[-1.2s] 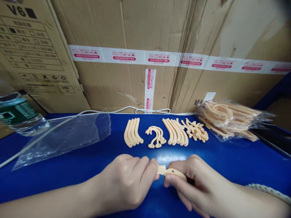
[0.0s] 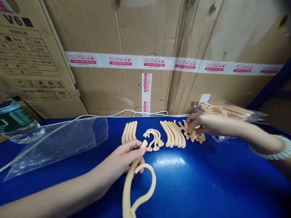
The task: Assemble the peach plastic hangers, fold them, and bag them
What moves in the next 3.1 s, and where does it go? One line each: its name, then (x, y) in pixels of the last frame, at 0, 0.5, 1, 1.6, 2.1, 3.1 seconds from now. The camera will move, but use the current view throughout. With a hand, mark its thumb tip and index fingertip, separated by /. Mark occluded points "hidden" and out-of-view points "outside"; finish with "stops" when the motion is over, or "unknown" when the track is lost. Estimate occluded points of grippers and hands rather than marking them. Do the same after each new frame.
peach plastic hanger arm: (130, 176) (146, 174) (148, 168) (134, 168) (112, 161) (105, 155)
peach plastic hanger hook: (152, 187) (155, 155) (172, 147) (180, 154) (186, 159) (150, 152)
left hand: (150, 146)/(146, 154) (151, 145)/(146, 146) (145, 139)/(143, 132) (158, 184)/(156, 191) (149, 192)/(152, 198) (83, 191)/(108, 176)
right hand: (194, 128)/(188, 136) (174, 195)/(153, 181) (169, 189)/(172, 185) (167, 193)/(174, 193) (173, 197)/(177, 189) (161, 152)/(153, 156)

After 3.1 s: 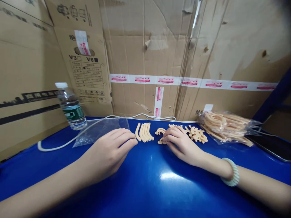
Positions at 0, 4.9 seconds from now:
right hand: (170, 141)/(163, 144) (170, 151)/(164, 152)

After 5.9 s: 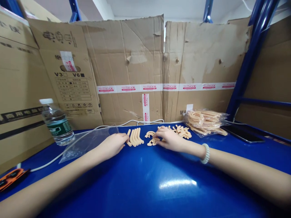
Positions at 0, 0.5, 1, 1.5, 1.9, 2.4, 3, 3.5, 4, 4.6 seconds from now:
peach plastic hanger arm: (128, 137) (128, 139) (128, 135) (140, 150) (134, 150) (133, 157) (134, 160) (135, 161) (139, 152) (135, 148)
peach plastic hanger hook: (154, 141) (153, 140) (153, 130) (149, 143) (160, 139) (157, 141) (157, 142) (160, 145) (156, 145) (146, 142)
left hand: (122, 143)/(127, 144) (126, 143)/(128, 144) (127, 138)/(133, 139) (146, 154)/(140, 150) (147, 155)/(141, 153) (148, 159)/(141, 162) (147, 160)/(143, 166) (149, 163)/(145, 168) (151, 160)/(145, 151) (152, 161)/(145, 154)
right hand: (156, 141)/(154, 140) (155, 141)/(152, 142) (158, 130)/(159, 130) (155, 146)/(154, 146) (154, 153)/(156, 150) (154, 151)/(155, 154) (153, 154)/(156, 156) (152, 157)/(157, 158) (149, 161)/(154, 161) (164, 138)/(162, 137)

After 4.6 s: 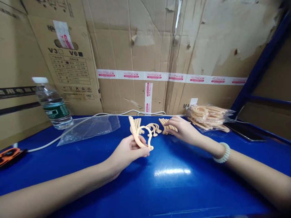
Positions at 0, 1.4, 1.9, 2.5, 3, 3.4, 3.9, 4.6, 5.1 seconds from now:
peach plastic hanger arm: (136, 137) (134, 136) (133, 135) (134, 141) (136, 140) (138, 140) (138, 138) (133, 134) (132, 130)
peach plastic hanger hook: (148, 131) (150, 133) (149, 133) (143, 145) (146, 143) (148, 141) (150, 138) (150, 128) (153, 120)
peach plastic hanger arm: (164, 125) (157, 129) (166, 129) (163, 134) (163, 136) (163, 136) (163, 135) (166, 138) (167, 135)
left hand: (153, 150)/(146, 144) (150, 151)/(148, 148) (151, 152)/(148, 148) (154, 156)/(150, 150) (154, 158)/(151, 152) (154, 159)/(152, 151) (153, 158)/(148, 152) (150, 149)/(144, 146) (136, 131)/(133, 128)
right hand: (166, 130)/(163, 128) (158, 144)/(158, 127) (158, 142)/(156, 136) (155, 151)/(153, 140) (154, 153)/(154, 148) (154, 154)/(154, 150) (153, 155)/(155, 149) (163, 143)/(163, 137) (174, 138)/(174, 135)

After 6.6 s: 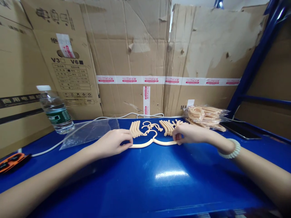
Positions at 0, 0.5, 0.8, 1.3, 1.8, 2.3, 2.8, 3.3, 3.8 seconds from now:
peach plastic hanger arm: (139, 146) (138, 146) (138, 146) (138, 146) (138, 146) (138, 146) (138, 146) (140, 139) (139, 140)
peach plastic hanger arm: (167, 144) (168, 143) (168, 143) (168, 143) (168, 143) (168, 143) (169, 143) (167, 138) (166, 138)
bunch of peach hanger arms: (134, 129) (134, 129) (134, 129) (135, 130) (139, 128) (139, 125) stops
left hand: (132, 142)/(132, 146) (145, 131)/(146, 132) (145, 124)/(147, 125) (135, 140)/(140, 130) (140, 135)/(143, 129) (141, 131)/(143, 125) (133, 148)/(136, 145) (133, 140)/(134, 141) (130, 130)/(133, 129)
right hand: (180, 143)/(177, 144) (163, 129)/(159, 130) (159, 125)/(154, 127) (173, 127)/(170, 129) (168, 135)/(164, 130) (164, 131)/(163, 130) (178, 144)/(178, 143) (175, 137)/(176, 139) (173, 128)/(174, 130)

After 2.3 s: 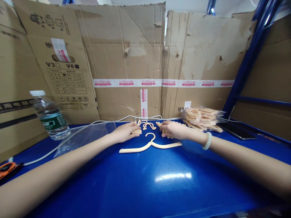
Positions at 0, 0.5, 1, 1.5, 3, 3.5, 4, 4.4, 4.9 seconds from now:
peach plastic hanger arm: (136, 150) (136, 150) (138, 144) (139, 147) stops
peach plastic hanger arm: (136, 131) (136, 131) (136, 131) (136, 131) (135, 128) (130, 127) (136, 151) (130, 154) (126, 158)
peach plastic hanger hook: (151, 125) (151, 125) (151, 125) (151, 125) (152, 119) (149, 114) (156, 128) (155, 136) (160, 139)
left hand: (139, 134)/(141, 129) (130, 152)/(134, 150) (131, 144)/(132, 146) (128, 134)/(131, 133) (131, 132)/(135, 135) (137, 131)/(142, 133) (148, 157)/(140, 140) (148, 156)/(140, 155) (147, 156)/(136, 157)
right hand: (163, 134)/(161, 132) (176, 147)/(176, 146) (173, 140)/(174, 142) (171, 131)/(172, 133) (152, 115)/(151, 117) (150, 111)/(147, 113) (161, 132)/(159, 132) (157, 148)/(157, 134) (154, 151)/(155, 150)

